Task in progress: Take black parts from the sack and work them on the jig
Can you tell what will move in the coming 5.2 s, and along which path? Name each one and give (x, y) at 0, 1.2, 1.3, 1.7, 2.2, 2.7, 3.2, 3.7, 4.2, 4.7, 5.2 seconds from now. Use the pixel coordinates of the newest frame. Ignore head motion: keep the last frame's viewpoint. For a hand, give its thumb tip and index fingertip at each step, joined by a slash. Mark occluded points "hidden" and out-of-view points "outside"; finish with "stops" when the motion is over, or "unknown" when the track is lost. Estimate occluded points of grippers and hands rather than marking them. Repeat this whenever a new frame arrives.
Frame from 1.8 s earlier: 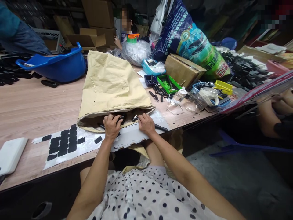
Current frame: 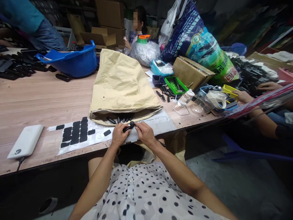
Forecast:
small hammer with black handle: (146, 134) (156, 126) (156, 127) (155, 126) (155, 126) (155, 126) (155, 126) (144, 133) (144, 135) (147, 130) (155, 125)
black plastic part: (127, 128) (138, 155) (136, 154) hidden hidden hidden hidden hidden hidden hidden hidden
black plastic part: hidden (111, 121) (111, 121) (111, 121) (109, 120) (110, 121) (127, 129) stops
left hand: (128, 130)/(128, 128) (137, 154)/(139, 151) (135, 155)/(136, 153) (134, 151)/(134, 150) (112, 120)/(110, 123) (112, 122)/(111, 123) (126, 130)/(126, 127) stops
right hand: (136, 127)/(131, 124) (145, 120)/(143, 118) (145, 120)/(142, 118) (145, 120)/(142, 118) (145, 120)/(142, 119) (145, 120)/(142, 118) (145, 120)/(142, 118) (135, 126)/(131, 123) (133, 128)/(129, 125) (139, 122)/(135, 120) (145, 119)/(142, 117)

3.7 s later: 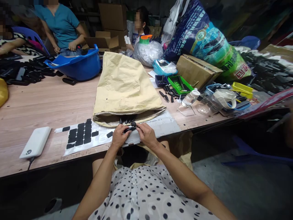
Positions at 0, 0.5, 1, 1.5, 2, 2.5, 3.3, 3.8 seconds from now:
small hammer with black handle: (147, 134) (147, 137) (151, 131) (158, 126) stops
black plastic part: (129, 130) (128, 130) (131, 129) (130, 129) (139, 156) hidden hidden hidden
black plastic part: hidden hidden hidden hidden hidden (121, 125) (130, 129) (131, 128)
left hand: (129, 131)/(130, 128) (130, 130)/(130, 128) (130, 130)/(130, 128) (129, 130)/(129, 129) (138, 159)/(139, 157) (124, 128)/(125, 129) (129, 130)/(129, 127) (129, 129)/(129, 127)
right hand: (138, 127)/(134, 124) (136, 129)/(132, 127) (142, 124)/(138, 121) (148, 120)/(146, 118) stops

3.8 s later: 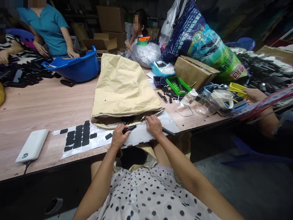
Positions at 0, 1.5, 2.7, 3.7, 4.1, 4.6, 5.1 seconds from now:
small hammer with black handle: (157, 126) (158, 127) (156, 126) (156, 126) (156, 127) (147, 138) (148, 136)
black plastic part: (130, 129) (130, 129) (137, 150) hidden hidden hidden hidden
left hand: (128, 131)/(128, 129) (129, 130)/(129, 129) (138, 150)/(139, 149) (128, 130)/(128, 129) (129, 131)/(129, 129) stops
right hand: (147, 120)/(145, 119) (147, 119)/(144, 118) (145, 120)/(144, 119) (145, 120)/(143, 119) (147, 121)/(143, 118) (137, 132)/(132, 129) (140, 130)/(135, 127)

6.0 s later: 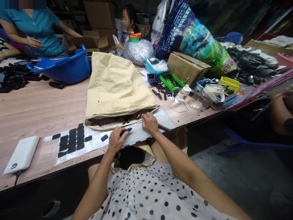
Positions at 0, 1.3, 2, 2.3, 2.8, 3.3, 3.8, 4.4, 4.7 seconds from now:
small hammer with black handle: (153, 123) (152, 124) (153, 123) (144, 133) (144, 133) (154, 125) stops
black plastic part: hidden (121, 121) (124, 129) (125, 130) (125, 129) (126, 130) (125, 130) (131, 153) (129, 159)
left hand: (127, 132)/(127, 132) (123, 120)/(122, 120) (125, 130)/(125, 129) (126, 131)/(126, 129) (126, 131)/(126, 128) (125, 133)/(126, 129) (125, 132)/(125, 129) (130, 151)/(130, 155) (131, 160)/(132, 160)
right hand: (143, 119)/(141, 117) (142, 119)/(140, 117) (143, 119)/(140, 117) (136, 127)/(131, 123) (135, 128)/(130, 124) (144, 119)/(140, 116) stops

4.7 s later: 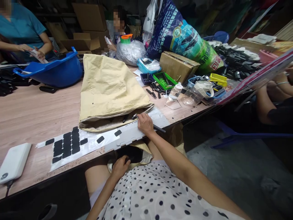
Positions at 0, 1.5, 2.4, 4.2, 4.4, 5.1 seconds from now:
small hammer with black handle: (149, 124) (140, 131) (147, 124) stops
left hand: (129, 161)/(130, 160) (122, 130)/(122, 128) (122, 132)/(122, 128) unknown
right hand: (138, 119)/(136, 117) (131, 124)/(127, 122) (137, 118)/(133, 116) (138, 117)/(137, 117) stops

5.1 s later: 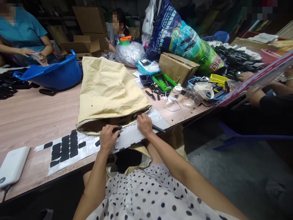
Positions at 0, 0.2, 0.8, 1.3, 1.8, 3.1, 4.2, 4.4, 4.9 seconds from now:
small hammer with black handle: (149, 125) (149, 125) (151, 129) (140, 143) (144, 140) (149, 125) (150, 125) (149, 125) (138, 138)
black plastic part: (117, 129) (120, 134) (122, 136) (120, 136) (123, 135) (131, 157) hidden hidden hidden
left hand: (117, 130)/(116, 129) (121, 134)/(121, 133) (122, 137)/(123, 135) (123, 137)/(122, 138) (123, 137)/(123, 136) (130, 157)/(131, 159) (122, 135)/(122, 132) stops
right hand: (137, 119)/(137, 120) (138, 119)/(138, 119) (141, 122)/(140, 122) (130, 138)/(124, 132) (134, 133)/(129, 127) (138, 121)/(137, 119) (139, 121)/(137, 119) (139, 121)/(136, 119) (128, 134)/(124, 131)

